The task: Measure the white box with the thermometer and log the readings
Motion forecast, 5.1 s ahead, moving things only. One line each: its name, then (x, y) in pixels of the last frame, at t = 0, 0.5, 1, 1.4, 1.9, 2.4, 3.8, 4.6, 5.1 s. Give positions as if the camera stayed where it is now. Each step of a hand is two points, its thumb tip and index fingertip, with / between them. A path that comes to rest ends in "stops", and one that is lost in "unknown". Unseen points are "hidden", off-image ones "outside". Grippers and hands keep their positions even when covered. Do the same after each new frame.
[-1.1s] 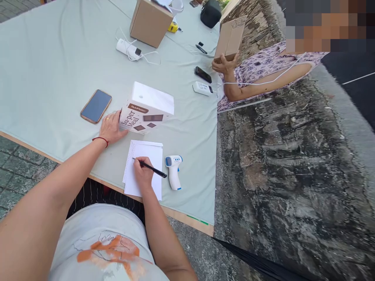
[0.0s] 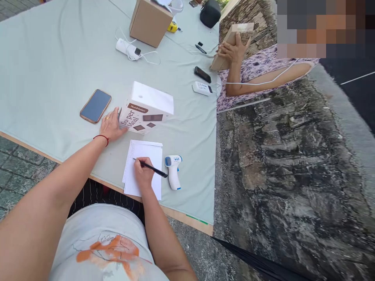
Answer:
black pen: (152, 168) (152, 167) (140, 165) (140, 165) (140, 165) (140, 165) (140, 165) (152, 168) (149, 167)
white and blue infrared thermometer: (173, 170) (173, 170) (172, 166) (153, 143) (146, 139) (146, 142) (169, 167) stops
left hand: (126, 128)/(119, 108) (127, 130)/(124, 113) (127, 121)/(123, 117) (126, 121)/(123, 116) (127, 121)/(123, 116) (127, 122)/(123, 115) (126, 127)/(123, 115) (128, 129)/(125, 116) (128, 130)/(125, 116)
right hand: (138, 161)/(137, 162) (151, 157)/(149, 150) (165, 168)/(174, 165) (152, 148)/(149, 151) (143, 141)/(142, 145) (142, 145)/(141, 148) (152, 159)/(145, 154) (137, 161)/(137, 160) (135, 161)/(134, 161)

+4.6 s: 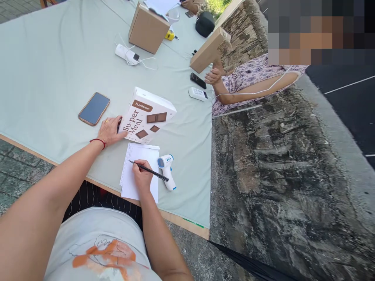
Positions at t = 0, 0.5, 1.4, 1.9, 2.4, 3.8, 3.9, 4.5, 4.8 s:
right hand: (135, 164)/(134, 163) (133, 164)/(132, 164) (134, 164)/(132, 165) (133, 164)/(132, 165) (134, 164)/(132, 165) (135, 164)/(133, 165) (136, 165)/(134, 165) (136, 164)/(135, 166) (143, 164)/(141, 159)

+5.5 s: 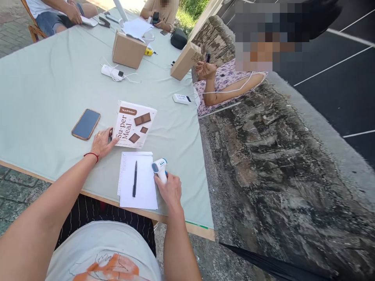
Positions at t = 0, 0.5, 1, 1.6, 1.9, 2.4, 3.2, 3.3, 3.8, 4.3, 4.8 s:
black pen: (135, 179) (135, 179) (135, 179) (135, 179) (135, 179) (135, 179) (135, 179) (136, 179) (154, 182) (141, 180) (140, 180)
white and blue infrared thermometer: (161, 171) (138, 151) (137, 150) (137, 152) (156, 165) (166, 172) (157, 172) stops
right hand: (156, 177)/(165, 172) (136, 154)/(135, 159) (134, 154)/(135, 158) (134, 156)/(134, 160) (151, 171)/(150, 172) (159, 178)/(156, 176) (144, 170)/(137, 168) (141, 171)/(131, 170) (142, 173)/(143, 173) (130, 174)/(129, 175) (130, 175)/(129, 176)

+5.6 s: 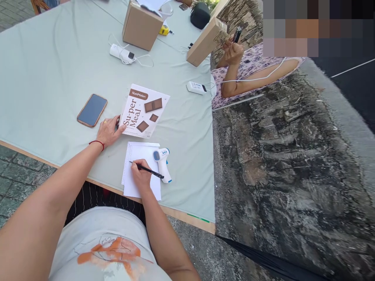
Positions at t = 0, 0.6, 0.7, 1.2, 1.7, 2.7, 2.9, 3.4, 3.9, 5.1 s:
black pen: (147, 169) (149, 170) (149, 170) (147, 171) (147, 170) (148, 170) (148, 171) (149, 171) (150, 175) (135, 165)
white and blue infrared thermometer: (162, 163) (162, 163) (162, 163) (162, 163) (162, 163) (162, 163) (162, 163) (162, 163) (162, 163) (153, 121)
right hand: (134, 164)/(133, 165) (135, 164)/(133, 165) (135, 164)/(134, 166) (134, 165)/(133, 166) (134, 165)/(133, 166) (135, 164)/(134, 166) (135, 165)/(134, 167) (135, 164)/(135, 166) (141, 163)/(138, 161) (149, 125)/(144, 125)

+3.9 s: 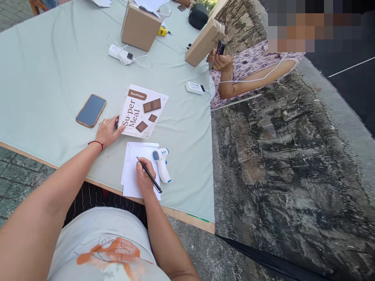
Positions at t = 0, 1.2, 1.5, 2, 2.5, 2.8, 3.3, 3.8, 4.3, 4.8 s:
black pen: (149, 175) (134, 165) (134, 165) (134, 165) (134, 165) (134, 165) (134, 165) (134, 165) (135, 166) (154, 168)
white and blue infrared thermometer: (162, 163) (153, 120) (151, 118) (151, 118) (153, 126) (161, 148) (168, 162) (162, 158) (164, 163) (164, 163)
right hand: (140, 163)/(137, 161) (148, 125)/(143, 125) (146, 121)/(142, 124) (147, 121)/(143, 125) (147, 128)/(144, 131) (153, 152)/(151, 151) (158, 167)/(155, 162) (156, 161)/(162, 158) (141, 159)/(131, 159) (139, 162)/(139, 161)

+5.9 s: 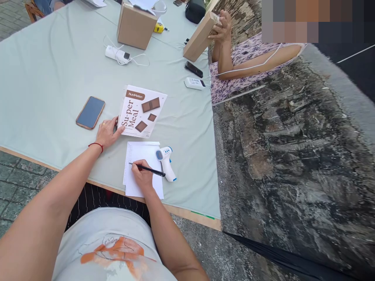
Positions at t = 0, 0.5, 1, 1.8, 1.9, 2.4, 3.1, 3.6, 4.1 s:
black pen: (148, 169) (149, 169) (150, 169) (151, 171) (151, 171) (150, 170) (151, 170) (152, 175) (141, 161)
white and blue infrared thermometer: (166, 162) (166, 162) (166, 162) (166, 162) (166, 162) (166, 162) (166, 162) (166, 162) (166, 153)
right hand: (134, 165)/(133, 166) (135, 165)/(134, 166) (135, 165)/(134, 166) (136, 165)/(135, 167) (136, 165)/(136, 167) (136, 166)/(135, 167) (137, 165)/(136, 167) (141, 163)/(139, 161) (157, 157)/(155, 147)

